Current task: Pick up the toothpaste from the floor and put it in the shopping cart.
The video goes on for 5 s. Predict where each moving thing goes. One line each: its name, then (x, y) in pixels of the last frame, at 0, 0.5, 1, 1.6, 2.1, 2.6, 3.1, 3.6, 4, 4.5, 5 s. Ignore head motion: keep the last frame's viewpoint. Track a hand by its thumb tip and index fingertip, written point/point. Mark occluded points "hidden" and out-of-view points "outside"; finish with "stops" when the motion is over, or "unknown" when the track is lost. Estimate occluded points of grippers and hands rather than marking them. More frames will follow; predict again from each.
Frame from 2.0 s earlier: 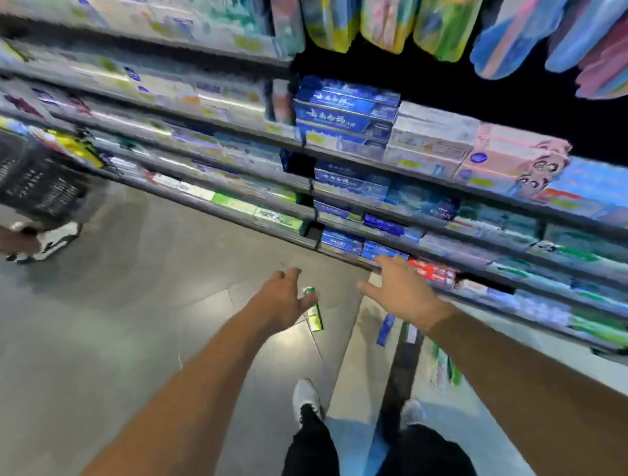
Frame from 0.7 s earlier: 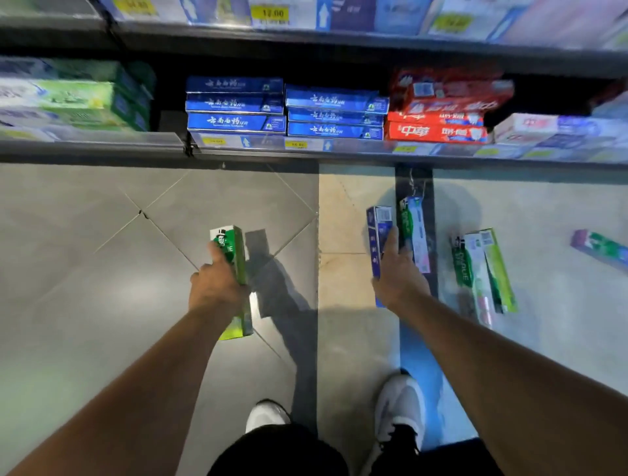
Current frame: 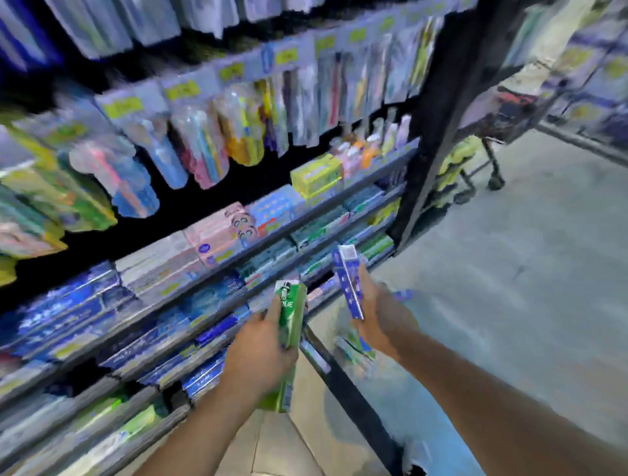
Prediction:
green toothpaste box: (286, 343) (484, 224) (580, 148) (627, 89) outside (576, 55) (515, 82) (499, 113) (493, 112) (498, 115) (498, 115)
dark blue toothpaste box: (351, 294) (569, 234) outside outside outside (605, 57) (541, 76) (515, 102) (516, 99) (523, 101) (523, 101)
left hand: (296, 345)/(279, 291) (506, 224)/(486, 172) (603, 145)/(588, 102) outside outside (587, 47)/(569, 32) (526, 72)/(502, 64) (510, 102)/(490, 101) (513, 98)/(497, 104) (536, 40)/(509, 48) (574, 33)/(544, 49)
right hand: (356, 312)/(363, 265) (585, 250)/(613, 192) outside outside outside (615, 48)/(620, 29) (558, 69)/(548, 59) (530, 92)/(520, 84) (529, 88)/(523, 87) (542, 39)/(526, 41) (576, 24)/(547, 24)

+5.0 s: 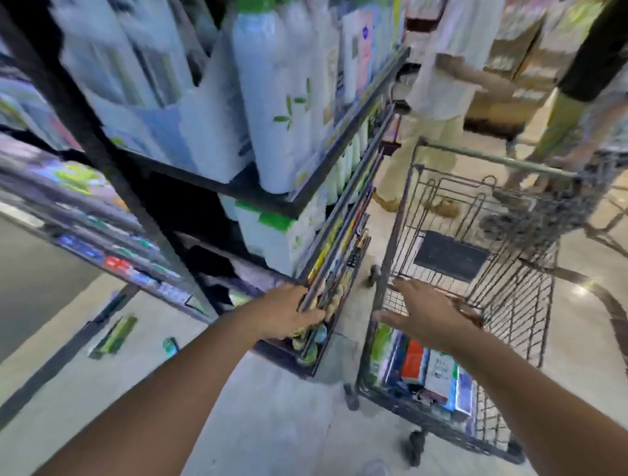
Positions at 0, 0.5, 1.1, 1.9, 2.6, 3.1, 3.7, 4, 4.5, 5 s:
white, green and pink toothpaste box: hidden (103, 334) (103, 334) (103, 334) (103, 334) (104, 333) (81, 319) (37, 279) outside outside
lime green Darlie toothpaste box: (119, 335) (119, 335) (119, 335) (119, 335) (119, 335) (118, 334) (115, 327) (77, 293) outside (14, 304)
left hand: (325, 313)/(308, 289) outside outside outside (30, 284)/(37, 281) (107, 333)/(108, 319) (85, 319)/(86, 310) (41, 282)/(43, 270) outside outside
right hand: (372, 314)/(392, 278) outside/(33, 362) outside outside (44, 278)/(66, 272) (107, 331)/(125, 325) (104, 322)/(118, 318) (63, 287)/(78, 283) outside outside/(5, 291)

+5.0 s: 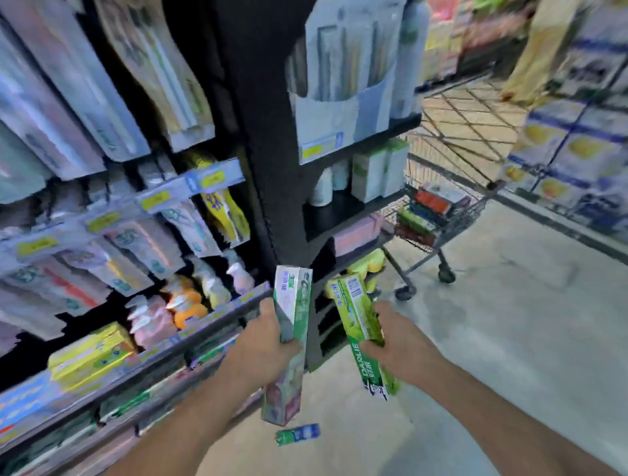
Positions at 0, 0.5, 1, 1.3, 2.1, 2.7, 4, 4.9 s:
white, green and pink toothpaste box: (289, 343) (451, 243) (484, 183) (491, 172) (430, 180) (427, 205) (486, 149) hidden
lime green Darlie toothpaste box: (364, 336) (503, 244) (529, 186) (534, 173) (467, 166) (448, 192) (513, 138) hidden
left hand: (299, 340)/(279, 319) (463, 238)/(445, 218) (500, 176)/(484, 163) (503, 167)/(487, 158) (433, 175)/(408, 177) (429, 201)/(411, 208) (473, 161)/(446, 174) (482, 422)/(447, 473)
right hand: (359, 342)/(369, 315) (499, 245)/(510, 226) (527, 181)/(540, 171) (531, 168)/(541, 160) (464, 163)/(466, 159) (450, 187)/(450, 186) (481, 143)/(453, 140) (458, 369)/(406, 363)

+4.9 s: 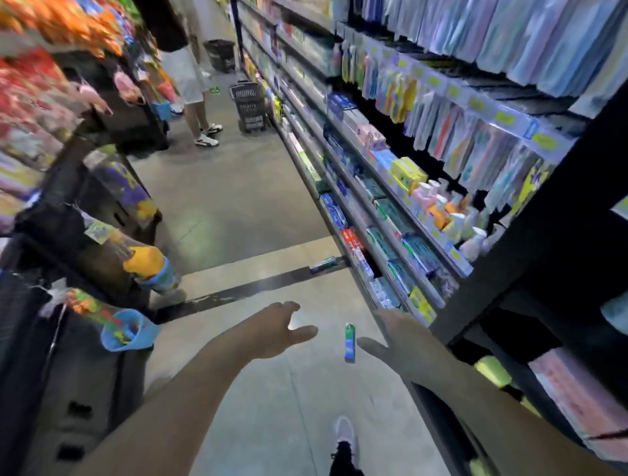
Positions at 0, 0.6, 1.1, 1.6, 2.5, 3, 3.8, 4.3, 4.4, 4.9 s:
blue, green and pink toothpaste box: (324, 264) (324, 264) (324, 264) (324, 264) (324, 264) (322, 265) (323, 264) (332, 224) (340, 223) (375, 285)
green and blue toothpaste box: (350, 343) (350, 343) (350, 343) (350, 343) (350, 343) (350, 342) (351, 327) (338, 271) (341, 268) (344, 350)
left hand: (316, 327)/(299, 304) (278, 214)/(268, 210) (285, 174)/(285, 173) (326, 164)/(330, 166) (333, 219)/(338, 217) (326, 263)/(335, 256) (327, 259)/(340, 256) (335, 209)/(358, 214) (343, 207)/(367, 213) (372, 275)/(409, 283)
right hand: (356, 339)/(371, 315) (319, 218)/(335, 211) (306, 187)/(327, 192) (343, 178)/(362, 187) (346, 253)/(359, 264) (345, 309)/(351, 316) (345, 301)/(353, 300) (344, 230)/(353, 238) (347, 225)/(355, 232) (350, 287)/(349, 302)

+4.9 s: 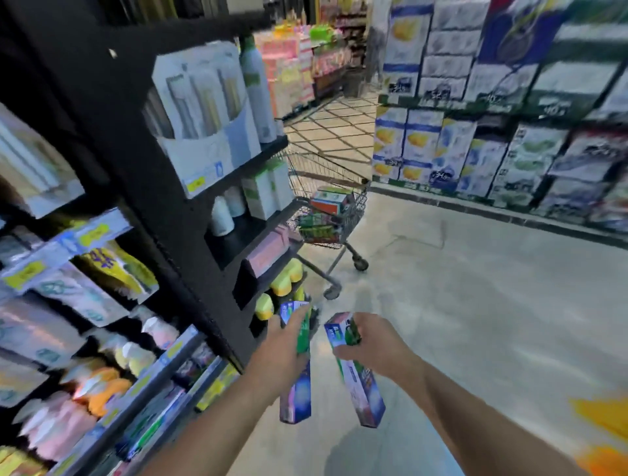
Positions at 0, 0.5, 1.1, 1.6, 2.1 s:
blue, green and pink toothpaste box: (295, 361) (339, 263) (363, 193) (351, 183) (325, 195)
green and blue toothpaste box: (355, 369) (373, 282) (400, 204) (377, 184) (344, 189)
left hand: (304, 349)/(306, 299) (346, 258)/(348, 225) (367, 191)/(367, 169) (352, 180)/(344, 165) (325, 190)/(312, 182)
right hand: (336, 353)/(351, 343) (361, 255)/(368, 249) (391, 176)/(396, 171) (368, 160)/(374, 159) (332, 170)/(340, 170)

